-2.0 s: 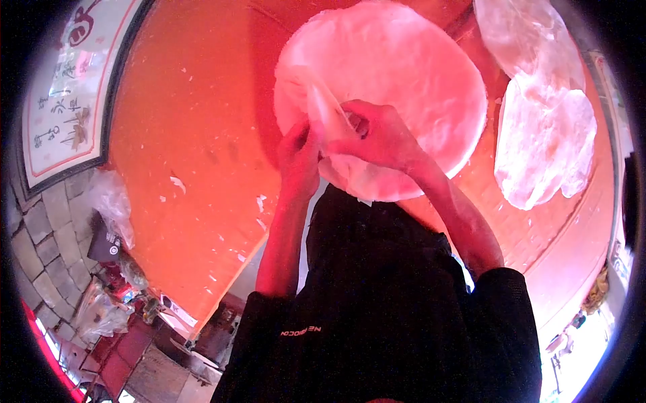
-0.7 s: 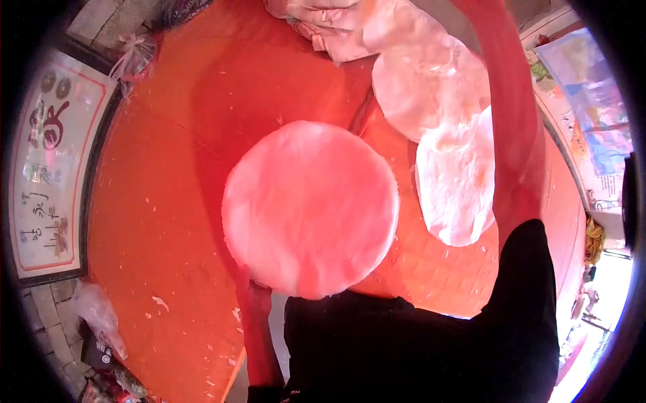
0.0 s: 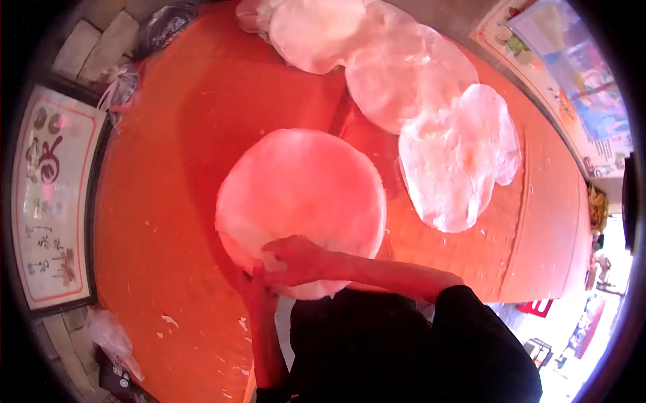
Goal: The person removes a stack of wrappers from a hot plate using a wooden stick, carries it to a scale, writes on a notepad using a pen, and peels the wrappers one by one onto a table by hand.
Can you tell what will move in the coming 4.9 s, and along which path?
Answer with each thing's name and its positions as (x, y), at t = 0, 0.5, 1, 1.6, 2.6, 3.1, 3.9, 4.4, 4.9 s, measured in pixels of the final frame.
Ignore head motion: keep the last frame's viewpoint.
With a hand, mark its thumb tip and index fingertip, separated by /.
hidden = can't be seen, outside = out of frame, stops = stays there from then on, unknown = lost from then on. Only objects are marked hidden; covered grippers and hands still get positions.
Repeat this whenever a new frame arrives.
thin round wrapper: (301, 210) (305, 124) (403, 126) stops
thin round wrapper: hidden (318, 221) (318, 221) (300, 220) (476, 176) stops
thin round wrapper: hidden hidden hidden hidden (307, 213) (310, 214) (458, 240) stops
thin round wrapper: hidden hidden hidden hidden hidden hidden (304, 214) (304, 207) (306, 171)
left hand: (259, 266)/(252, 253) (257, 266)/(257, 254) (270, 270)/(267, 251) (267, 267)/(263, 262) (253, 267)/(256, 254) (256, 262)/(257, 252) (249, 265)/(252, 250) (277, 254)/(273, 236) (261, 258)/(266, 252)
right hand: (274, 270)/(271, 253) (366, 137)/(359, 129) (389, 189)/(388, 172) (285, 263)/(277, 252) (421, 261)/(429, 241) (302, 257)/(297, 248) (472, 293)/(469, 293) (306, 273)/(316, 240) (370, 175)/(366, 165)

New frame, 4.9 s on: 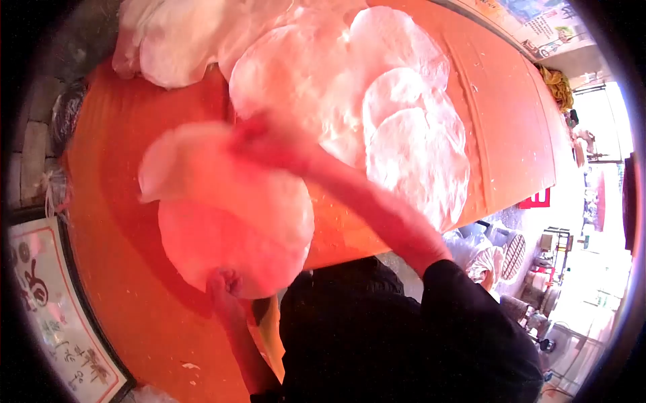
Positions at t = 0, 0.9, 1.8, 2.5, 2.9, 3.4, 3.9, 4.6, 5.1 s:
stack of round wrappers: (235, 224) (235, 224) (235, 224) (235, 224) (235, 224) (235, 224) (235, 224) (236, 221) (226, 236)
thin round wrapper: (222, 176) hidden (181, 38) (181, 38) (181, 38) (181, 38) hidden hidden hidden
thin round wrapper: (235, 237) (256, 215) (378, 22) (427, 37) hidden hidden hidden hidden hidden
thin round wrapper: hidden hidden (268, 220) (326, 196) (405, 132) (422, 172) (397, 207) stops
thin round wrapper: hidden hidden hidden hidden (236, 215) (236, 215) (236, 215) (236, 222) (222, 242)
left hand: (216, 277)/(220, 270) (194, 269)/(210, 239) (247, 280)/(238, 268) (349, 194)/(324, 168) (221, 273)/(212, 259) (197, 288)/(191, 286) (224, 304)/(232, 299) (238, 289)/(247, 271) (210, 315)/(209, 280)
right hand: (248, 158)/(242, 150) (233, 260)/(239, 254) outside (322, 143)/(310, 135) (473, 143)/(467, 132) (453, 211)/(451, 202) (359, 265)/(353, 264) (286, 204)/(299, 201) (257, 293)/(233, 269)

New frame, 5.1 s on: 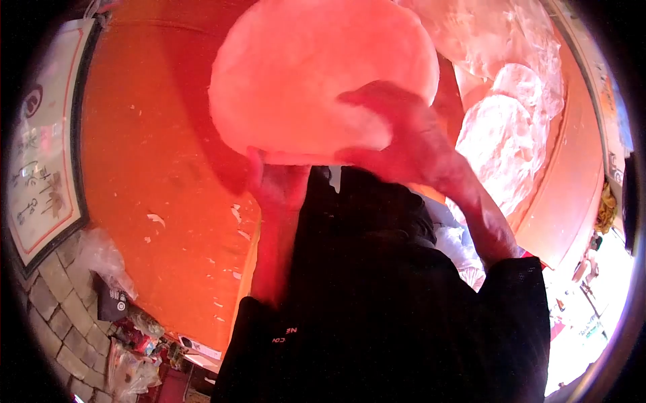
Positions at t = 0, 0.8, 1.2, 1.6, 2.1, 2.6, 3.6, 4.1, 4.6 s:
stack of round wrappers: (323, 76) (228, 135) stops
thin round wrapper: (323, 76) (322, 42) (440, 44) (426, 56) stops
thin round wrapper: hidden (245, 124) (245, 124) (245, 124) (247, 117) (248, 120) (399, 22) outside hidden
left hand: (244, 154)/(264, 113) (261, 148)/(262, 134) (185, 181)/(181, 173) (179, 202)/(172, 174) (183, 193)/(172, 167) (187, 190)/(181, 171) (197, 203)/(197, 194) (190, 212)/(185, 193) unknown
right hand: (347, 151)/(342, 102) (350, 62)/(354, 64) (527, 74)/(518, 66) (277, 171)/(280, 127) (217, 190)/(220, 171) (215, 186)/(219, 178) unknown

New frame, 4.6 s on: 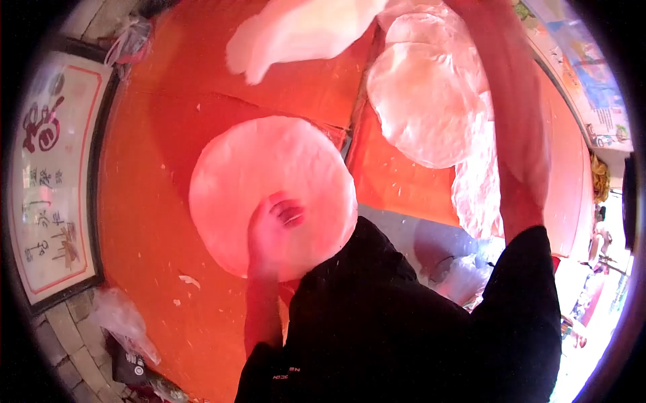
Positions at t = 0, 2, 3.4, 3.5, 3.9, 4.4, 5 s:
thin round wrapper: (273, 197) outside (436, 52) (436, 52) (436, 52) hidden hidden
thin round wrapper: hidden (318, 171) (371, 152) (405, 144) (426, 165) stops

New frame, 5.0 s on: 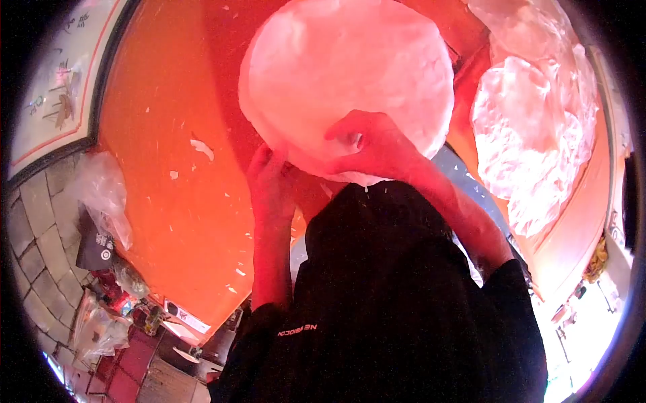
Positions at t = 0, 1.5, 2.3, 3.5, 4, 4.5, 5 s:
thin round wrapper: (346, 89) (416, 12) outside stops
thin round wrapper: hidden (334, 105) (334, 105) (320, 97) outside outside outside
thin round wrapper: hidden hidden hidden hidden (324, 101) (325, 90) (335, 75)
left hand: (276, 146)/(280, 132) (283, 150)/(274, 134) (244, 160)/(252, 150) (267, 162)/(257, 142) (261, 168)/(260, 151) (261, 160)/(255, 126) (266, 167)/(262, 148)
right hand: (333, 165)/(331, 138) (519, 31)/(511, 29) (455, 87)/(447, 70) (339, 127)/(338, 121) unknown

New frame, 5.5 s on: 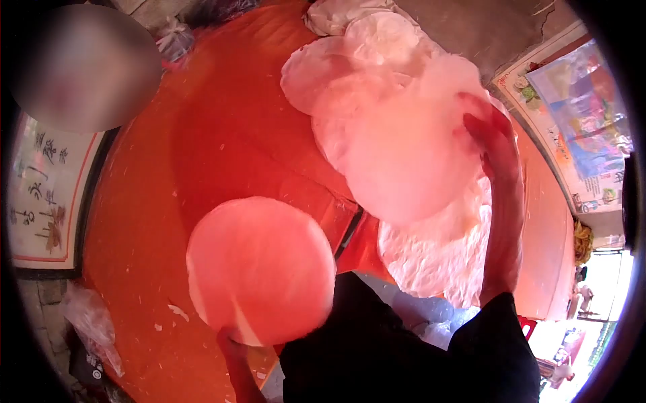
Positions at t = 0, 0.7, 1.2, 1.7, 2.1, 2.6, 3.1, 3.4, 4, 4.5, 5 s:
thin round wrapper: (325, 73) (325, 73) (325, 73) (336, 80) (326, 92) (316, 94) (316, 94) (316, 94) (316, 94) (316, 94) hidden
thin round wrapper: (414, 146) (377, 14) (372, 29) (372, 29) (372, 29) (369, 23) (404, 18) (444, 86) (366, 20) hidden hidden
thin round wrapper: (260, 271) (260, 271) (260, 271) (260, 271) (260, 271) (260, 271) (260, 271) (260, 271) (260, 271) (260, 271) (249, 282)
left hand: (228, 331)/(229, 325) (227, 328)/(220, 312) (224, 336)/(216, 321) (226, 331)/(220, 316) (224, 332)/(219, 319) (221, 326)/(220, 321) (221, 329)/(223, 327) (220, 337)/(224, 335) (224, 329)/(223, 319) (223, 332)/(226, 327) (222, 327)/(222, 308)
right hand: (466, 117)/(457, 96) (420, 33)/(417, 37) (383, 79)/(391, 72) (349, 121)/(349, 110) (332, 125)/(333, 114) (348, 54)/(359, 47) outside (485, 14)/(476, 14) outside (315, 256)/(311, 240) (255, 350)/(243, 329)

